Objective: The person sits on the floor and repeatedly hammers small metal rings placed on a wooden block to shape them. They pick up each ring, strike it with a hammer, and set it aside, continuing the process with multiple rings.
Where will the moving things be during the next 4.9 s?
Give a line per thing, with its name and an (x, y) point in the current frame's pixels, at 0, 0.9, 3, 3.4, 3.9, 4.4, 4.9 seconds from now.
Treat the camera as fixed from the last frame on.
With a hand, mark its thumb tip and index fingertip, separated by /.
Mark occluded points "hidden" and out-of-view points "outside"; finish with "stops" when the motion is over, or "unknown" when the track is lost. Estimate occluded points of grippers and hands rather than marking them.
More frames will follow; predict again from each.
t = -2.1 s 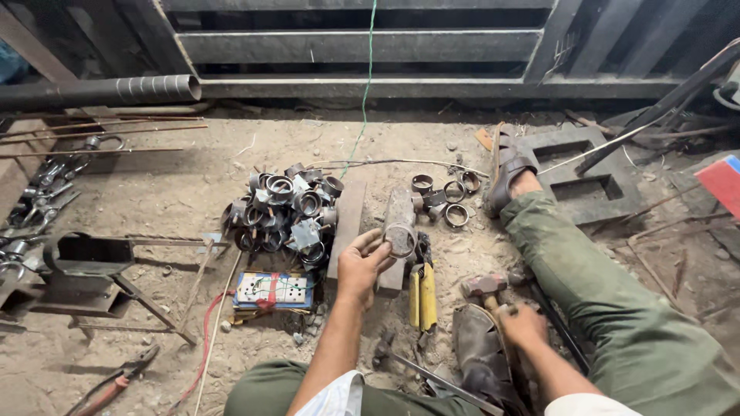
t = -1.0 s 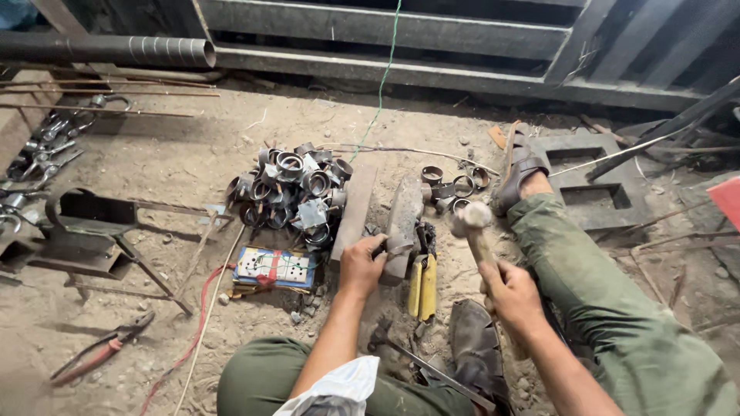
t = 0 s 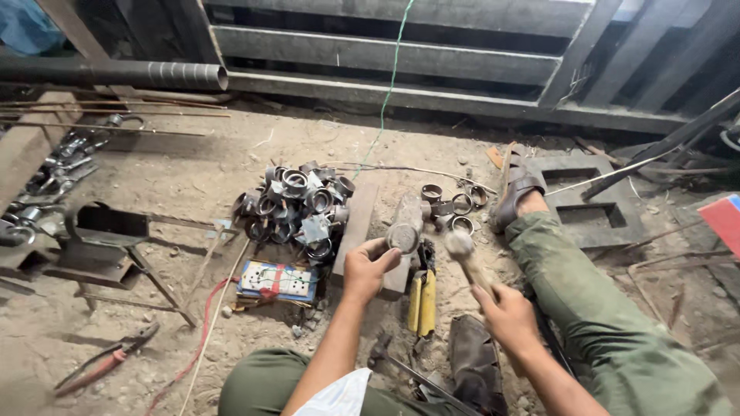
small sledge hammer with wooden handle: (467, 260) hidden (503, 313) (503, 313) (503, 313) (503, 313) (496, 314)
short steel pipe ring: (402, 238) (461, 291) hidden hidden hidden hidden hidden
short steel pipe ring: hidden hidden (688, 343) (640, 282) (432, 271) (425, 261) (419, 254)
left hand: (397, 251)/(395, 241) (444, 292)/(444, 277) (407, 274)/(407, 261) (438, 280)/(442, 264) (423, 276)/(429, 264) (416, 266)/(417, 256) (411, 263)/(410, 250)
right hand: (474, 290)/(481, 302) (462, 290)/(454, 285) (686, 351)/(696, 347) (668, 301)/(645, 281) (466, 276)/(451, 272) (457, 335)/(462, 331) (495, 341)/(508, 339)

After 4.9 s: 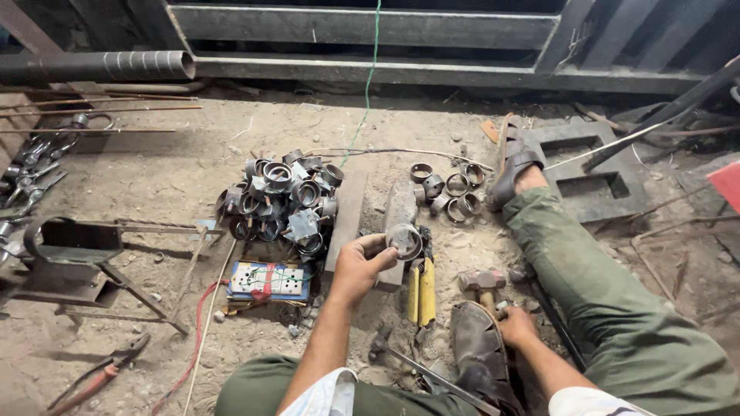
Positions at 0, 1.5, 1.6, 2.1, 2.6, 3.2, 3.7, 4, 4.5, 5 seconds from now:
small sledge hammer with wooden handle: (486, 294) (473, 254) (484, 268) (477, 295) (482, 297) (487, 299) (485, 297) (488, 285) (421, 245) (435, 239)
short steel pipe ring: (404, 242) (392, 235) (396, 233) (409, 237) (429, 258) (416, 265) (396, 241) (394, 247) stops
left hand: (395, 251)/(394, 238) (385, 245)/(384, 234) (387, 243)/(389, 234) (399, 248)/(400, 237) (419, 271)/(412, 240) (407, 273)/(406, 259) (389, 249)/(388, 243) (388, 258)/(381, 243) (383, 262)/(380, 244) (381, 257)/(376, 243)
right hand: (485, 320)/(499, 316) (477, 278)/(488, 284) (487, 290)/(499, 291) (470, 285)/(481, 270) (445, 268)/(445, 252) (486, 279)/(490, 270) (486, 318)/(501, 316) (495, 298)/(508, 303) (431, 266)/(427, 280) (451, 263)/(443, 277)

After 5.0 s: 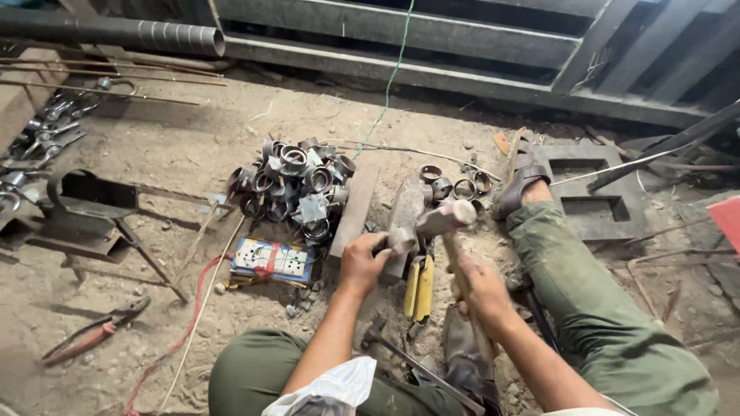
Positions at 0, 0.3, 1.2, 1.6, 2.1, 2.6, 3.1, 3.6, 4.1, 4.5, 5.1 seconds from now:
small sledge hammer with wooden handle: (450, 236) (480, 276) (483, 294) (485, 303) stops
short steel pipe ring: (400, 240) (406, 223) (441, 274) hidden hidden hidden hidden hidden hidden hidden hidden
short steel pipe ring: hidden hidden hidden hidden hidden (601, 359) outside (430, 231) (417, 222) (414, 221) (397, 219)
left hand: (391, 249)/(388, 235) (396, 235)/(395, 226) (425, 274)/(419, 254) (419, 269)/(416, 254) (402, 254)/(403, 242) (409, 267)/(409, 258) (443, 283)/(442, 259) (436, 250)/(435, 235) (412, 243)/(409, 217) (405, 239)/(407, 223) (395, 239)/(392, 228)
right hand: (462, 262)/(452, 275) (484, 294)/(492, 299) (446, 273)/(442, 264) (479, 257)/(479, 244) outside (582, 362)/(614, 351) (721, 335)/outside (472, 240)/(462, 230) (421, 351)/(429, 337) (478, 308)/(489, 309) (472, 309)/(489, 311)

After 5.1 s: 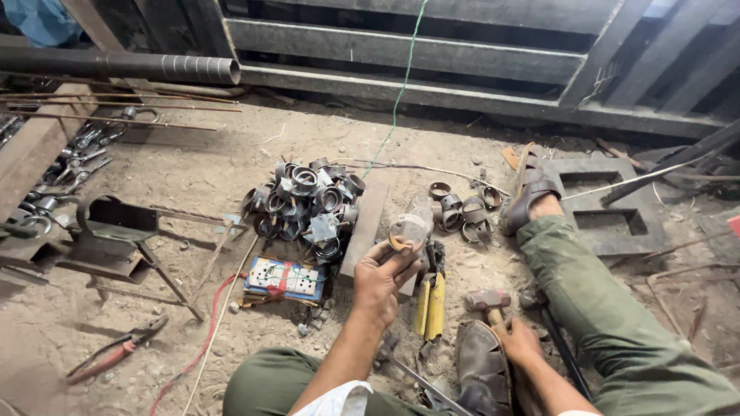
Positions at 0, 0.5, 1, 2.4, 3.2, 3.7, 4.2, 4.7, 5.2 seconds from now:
small sledge hammer with wooden handle: (494, 313) (493, 309) (493, 309) (485, 315) (465, 322) (470, 316) (472, 318) (484, 274) (453, 252)
short steel pipe ring: (407, 233) (399, 261) (400, 262) (419, 242) (420, 234) (416, 238) (415, 244) (411, 255) (408, 261)
left hand: (405, 253)/(402, 243) (396, 270)/(386, 265) (398, 282)/(392, 244) (432, 261)/(410, 222) (418, 248)/(401, 212) (410, 246)/(405, 222) (404, 250)/(404, 237) (398, 262)/(396, 245) (394, 268)/(396, 250)
right hand: (487, 323)/(505, 324) (489, 322)/(507, 321) (494, 321)/(509, 319) (483, 333)/(483, 350) (464, 341)/(467, 355) (470, 335)/(475, 352) (471, 335)/(475, 350) (484, 298)/(486, 314) (451, 266)/(452, 274)

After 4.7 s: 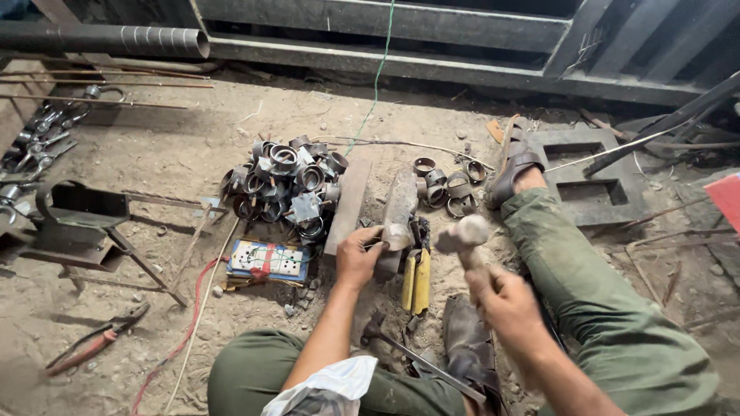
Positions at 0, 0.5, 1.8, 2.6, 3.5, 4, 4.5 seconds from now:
small sledge hammer with wooden handle: (469, 253) (439, 232) (460, 261) (477, 246) (470, 257) (456, 212) (465, 242)
short steel pipe ring: (397, 237) (393, 243) (397, 237) (396, 218) (398, 238) (396, 238) (395, 227)
left hand: (384, 244)/(381, 227) (380, 250)/(381, 232) (388, 244)/(385, 227) (386, 229)/(386, 217) (385, 245)/(383, 228) (380, 251)/(378, 234) (388, 236)/(385, 222)
right hand: (469, 277)/(471, 293) (437, 247)/(437, 254) (461, 281)/(472, 300) (475, 267)/(476, 284) (472, 274)/(476, 293) (447, 232)/(448, 247) (465, 261)/(474, 281)

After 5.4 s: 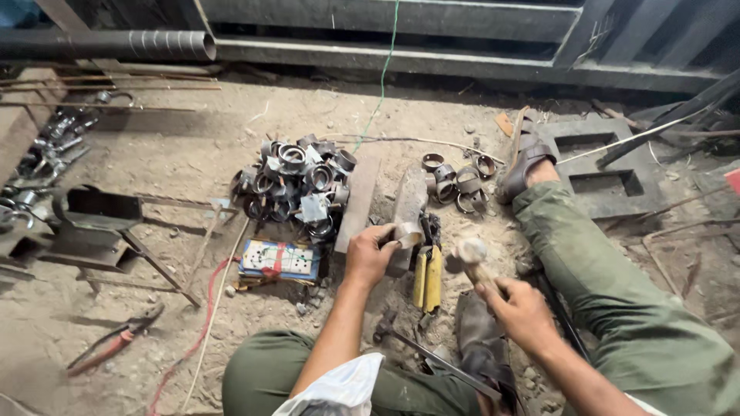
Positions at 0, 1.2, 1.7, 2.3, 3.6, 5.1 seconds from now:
small sledge hammer with wooden handle: (474, 268) (478, 275) (472, 272) hidden (479, 223) (481, 289)
short steel pipe ring: (407, 235) (405, 213) (427, 233) (434, 240) (401, 243) (411, 215)
left hand: (397, 242)/(393, 223) (395, 228)/(395, 217) (412, 239)/(416, 227) (420, 245)/(425, 233) (387, 254)/(385, 236) (400, 230)/(401, 220)
right hand: (479, 285)/(490, 301) (483, 293)/(500, 292) (470, 280)/(480, 258) (448, 245)/(441, 235) (482, 266)/(476, 258) (494, 305)/(505, 299)

